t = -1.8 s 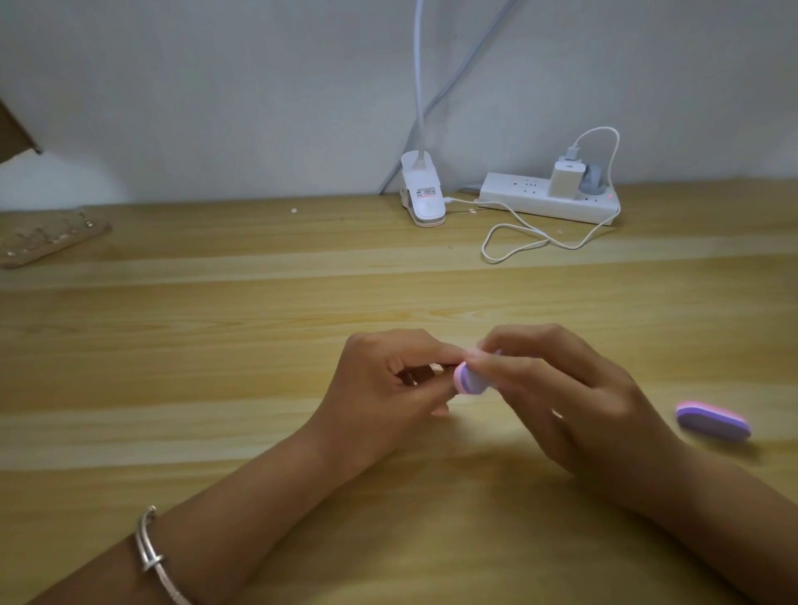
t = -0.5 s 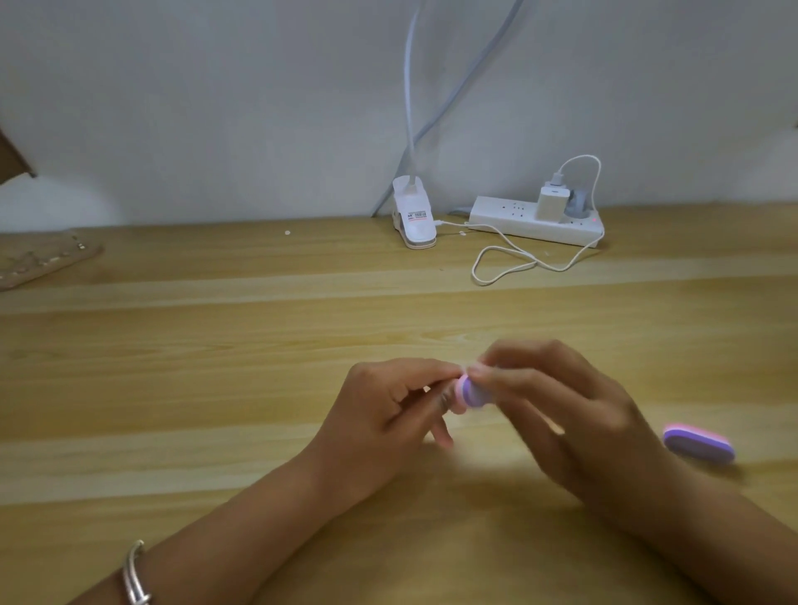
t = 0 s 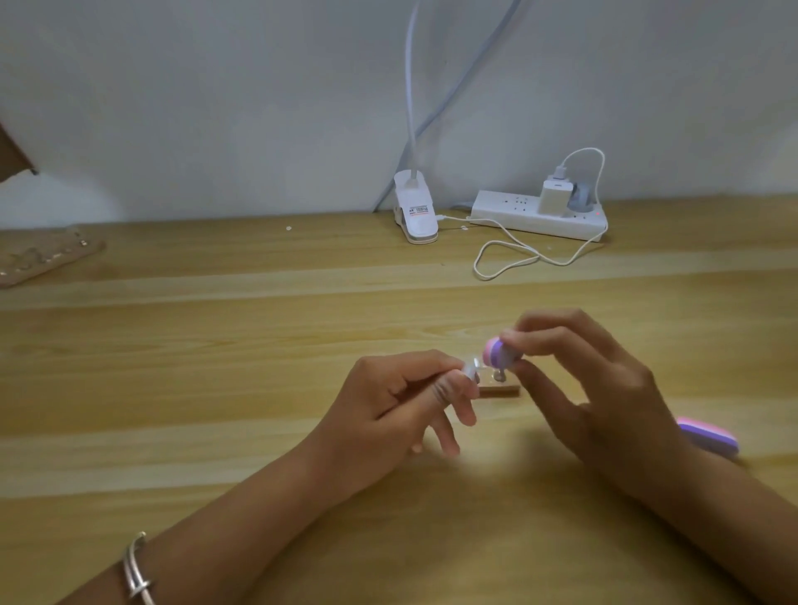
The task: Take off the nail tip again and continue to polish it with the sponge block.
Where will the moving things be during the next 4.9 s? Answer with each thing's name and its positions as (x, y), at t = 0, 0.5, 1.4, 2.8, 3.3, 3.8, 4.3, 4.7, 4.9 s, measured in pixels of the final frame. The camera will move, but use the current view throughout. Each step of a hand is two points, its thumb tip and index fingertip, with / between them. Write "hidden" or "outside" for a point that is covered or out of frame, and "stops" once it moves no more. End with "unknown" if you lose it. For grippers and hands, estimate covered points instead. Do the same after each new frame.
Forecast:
pink and purple sponge block: (501, 353) (480, 381) (473, 390) (481, 385) (451, 424) (463, 408) (476, 390) (471, 404) (475, 391)
left hand: (460, 366)/(478, 391) (458, 372)/(461, 414) (455, 376)/(453, 415) (468, 393)/(482, 398) (453, 394)/(479, 391) (454, 390)/(483, 377) (454, 385)/(475, 378) (457, 387)/(478, 395) (459, 380)/(471, 402)
right hand: (517, 353)/(510, 338) (501, 374)/(482, 356) (500, 380)/(478, 368) (511, 377)/(483, 363) (492, 404)/(456, 391) (504, 389)/(469, 376) (513, 378)/(479, 369) (509, 384)/(475, 372) (506, 379)/(481, 364)

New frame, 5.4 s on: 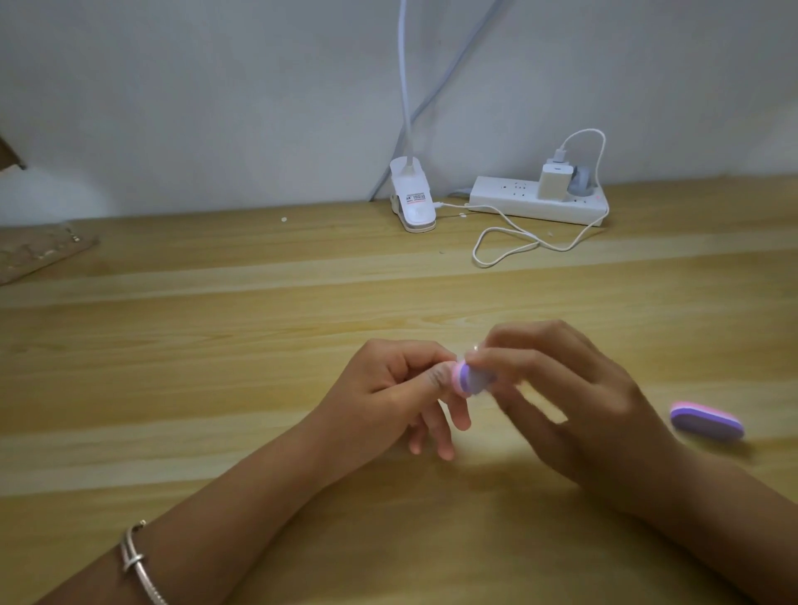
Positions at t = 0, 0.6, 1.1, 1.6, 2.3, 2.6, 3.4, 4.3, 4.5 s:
pink and purple sponge block: (471, 378) (457, 387) (476, 369) (486, 362) (465, 389) (469, 383) (489, 357) (490, 366) (498, 341)
left hand: (457, 363)/(471, 392) (458, 365)/(475, 392) (460, 381)/(481, 383) (457, 379)/(477, 375) (456, 376)/(478, 373) (458, 367)/(475, 375) (459, 356)/(470, 394) (463, 374)/(473, 386) (455, 376)/(466, 383)
right hand: (497, 370)/(476, 354) (492, 372)/(463, 357) (506, 365)/(477, 347) (511, 358)/(486, 347) (494, 380)/(469, 371) (497, 369)/(476, 364) (508, 359)/(493, 342) (515, 360)/(494, 347) (524, 343)/(505, 332)

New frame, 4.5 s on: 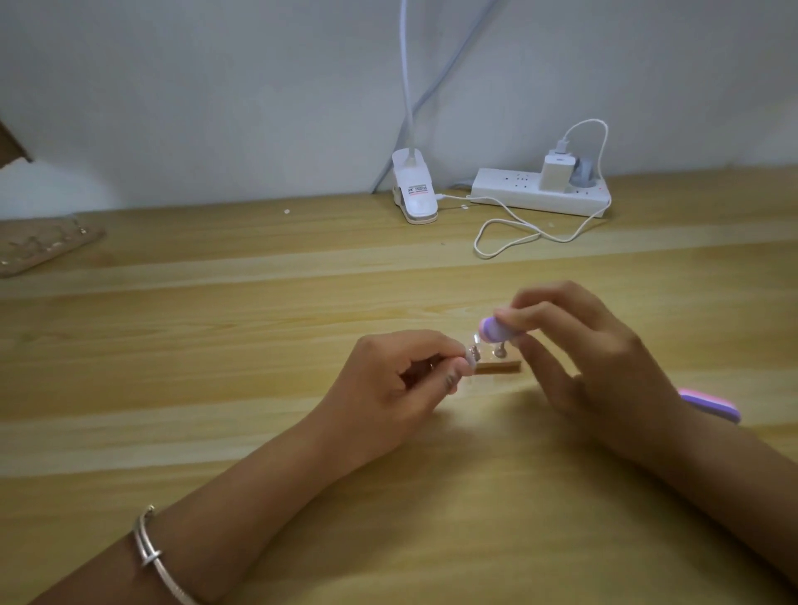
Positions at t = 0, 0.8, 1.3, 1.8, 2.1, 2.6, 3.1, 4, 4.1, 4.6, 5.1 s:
pink and purple sponge block: (497, 329) (467, 376) (494, 343) (462, 389) (464, 387) (502, 332) (471, 368) (495, 322) stops
translucent nail tip: (470, 358) (471, 360) (472, 361) (471, 357) (470, 354) (468, 350) (461, 346) (451, 341) (449, 340) (441, 356) (441, 356)
translucent nail tip: (475, 339) (475, 339) (475, 339) (475, 339) (475, 339) (475, 339) (475, 339) (475, 339) (475, 339) (475, 339) (482, 368)
left hand: (455, 363)/(466, 370) (464, 363)/(474, 372) (461, 363)/(472, 359) (456, 367)/(477, 359) (457, 366)/(474, 356) (457, 353)/(471, 370) (451, 350)/(463, 372) (457, 347)/(459, 339) (455, 348)/(458, 333) (476, 365)/(470, 337) (476, 356)/(476, 354)
right hand: (523, 331)/(505, 320) (493, 366)/(465, 348) (519, 338)/(496, 327) (493, 371)/(466, 359) (491, 369)/(468, 356) (523, 330)/(506, 315) (498, 358)/(476, 341) (507, 332)/(500, 309) stops

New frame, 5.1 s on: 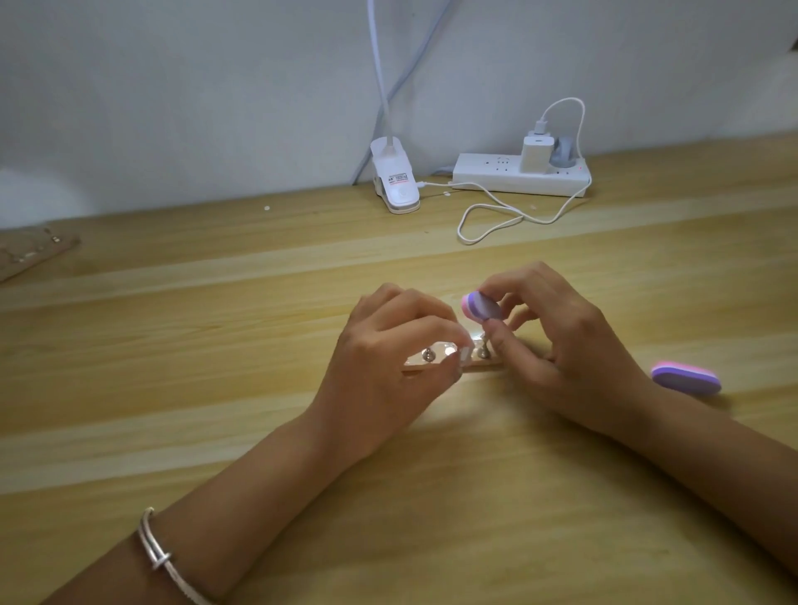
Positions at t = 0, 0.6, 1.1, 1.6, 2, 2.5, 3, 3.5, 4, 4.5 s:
pink and purple sponge block: (481, 307) (471, 362) (461, 369) (464, 362) (474, 357) (479, 347) (487, 325) (470, 354) (470, 369) (486, 332)
translucent nail tip: (465, 353) hidden hidden hidden hidden hidden (458, 342) (454, 345) (448, 348) (452, 352)
left hand: (462, 342)/(461, 340) (455, 363)/(465, 348) (452, 351)/(461, 348) (449, 352)/(466, 346) (453, 352)/(466, 345) (452, 346)/(468, 346) (450, 346)/(471, 353) (444, 344)/(456, 375) (450, 347)/(457, 389) (450, 346)/(449, 386)
right hand: (489, 321)/(481, 299) (497, 352)/(471, 332) (493, 353)/(462, 336) (494, 342)/(466, 330) (496, 344)/(476, 329) (498, 337)/(483, 320) (506, 324)/(489, 308) (496, 342)/(474, 328) (494, 347)/(469, 328) (505, 322)/(481, 310)

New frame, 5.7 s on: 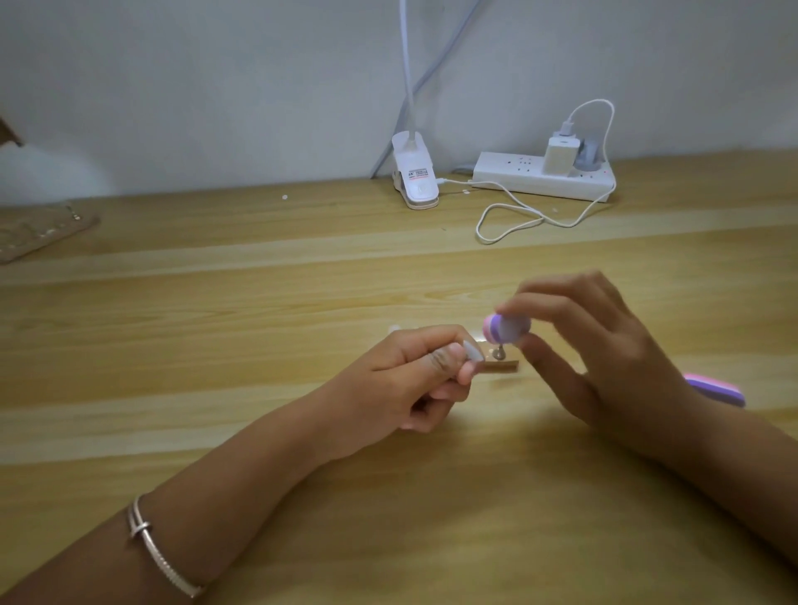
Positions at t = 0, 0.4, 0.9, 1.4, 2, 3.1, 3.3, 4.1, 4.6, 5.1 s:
pink and purple sponge block: (506, 328) (496, 354) (512, 329) (471, 373) (467, 367) (500, 334) (493, 348) (486, 363) (506, 353) (473, 382)
translucent nail tip: (474, 352) (477, 351) (481, 351) hidden hidden (472, 334) (472, 333) (468, 337) (466, 340) (466, 350)
left hand: (466, 347)/(466, 382) (469, 349)/(473, 383) (473, 356)/(481, 377) (473, 366)/(478, 354) (474, 371)/(483, 363) (465, 353)/(475, 349) (469, 357)/(482, 350) (470, 355)/(489, 367) (459, 340)/(467, 376) (462, 350)/(460, 391)
right hand: (524, 323)/(504, 304) (517, 340)/(491, 318) (532, 323)/(509, 303) (508, 348)/(478, 337) (506, 347)/(481, 326) (522, 330)/(507, 307) (515, 336)/(496, 317) (502, 351)/(483, 333) (513, 347)/(507, 327) (490, 363)/(481, 353)

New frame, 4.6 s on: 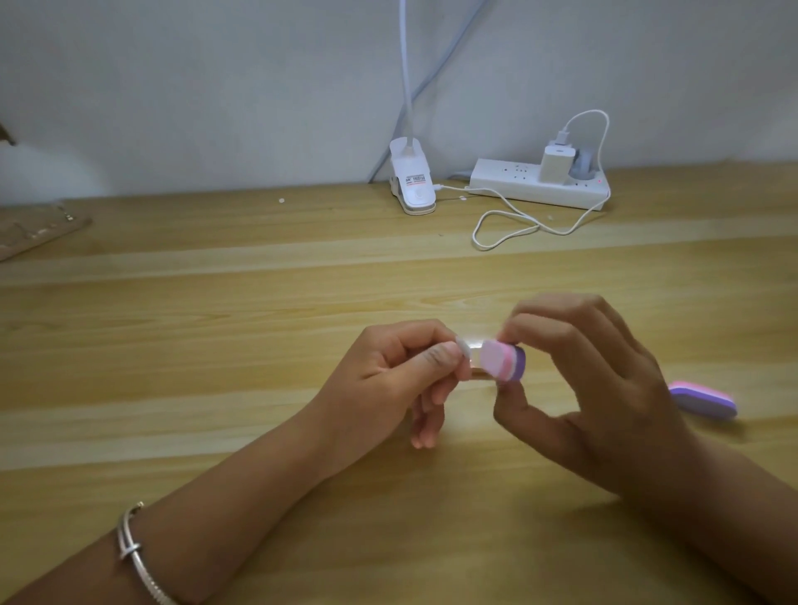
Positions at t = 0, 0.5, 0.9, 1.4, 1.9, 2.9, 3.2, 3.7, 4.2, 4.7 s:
pink and purple sponge block: (503, 361) (469, 389) (483, 368) (459, 396) (480, 374) (472, 370) (473, 365) (462, 380) (505, 331) (468, 374)
left hand: (456, 347)/(463, 383) (459, 357)/(457, 398) (459, 359)/(456, 400) (461, 363)/(461, 405) (459, 359)/(451, 401) (457, 362)/(483, 374) (463, 363)/(487, 374) (459, 355)/(483, 371) (461, 352)/(463, 388) (467, 353)/(468, 400)
right hand: (509, 355)/(503, 334) (486, 370)/(477, 360) (501, 355)/(492, 349) (477, 377)/(467, 361) (490, 363)/(484, 351) (514, 347)/(477, 326) (521, 343)/(482, 321) (509, 354)/(470, 334) (534, 328)/(501, 305) (506, 349)/(475, 332)

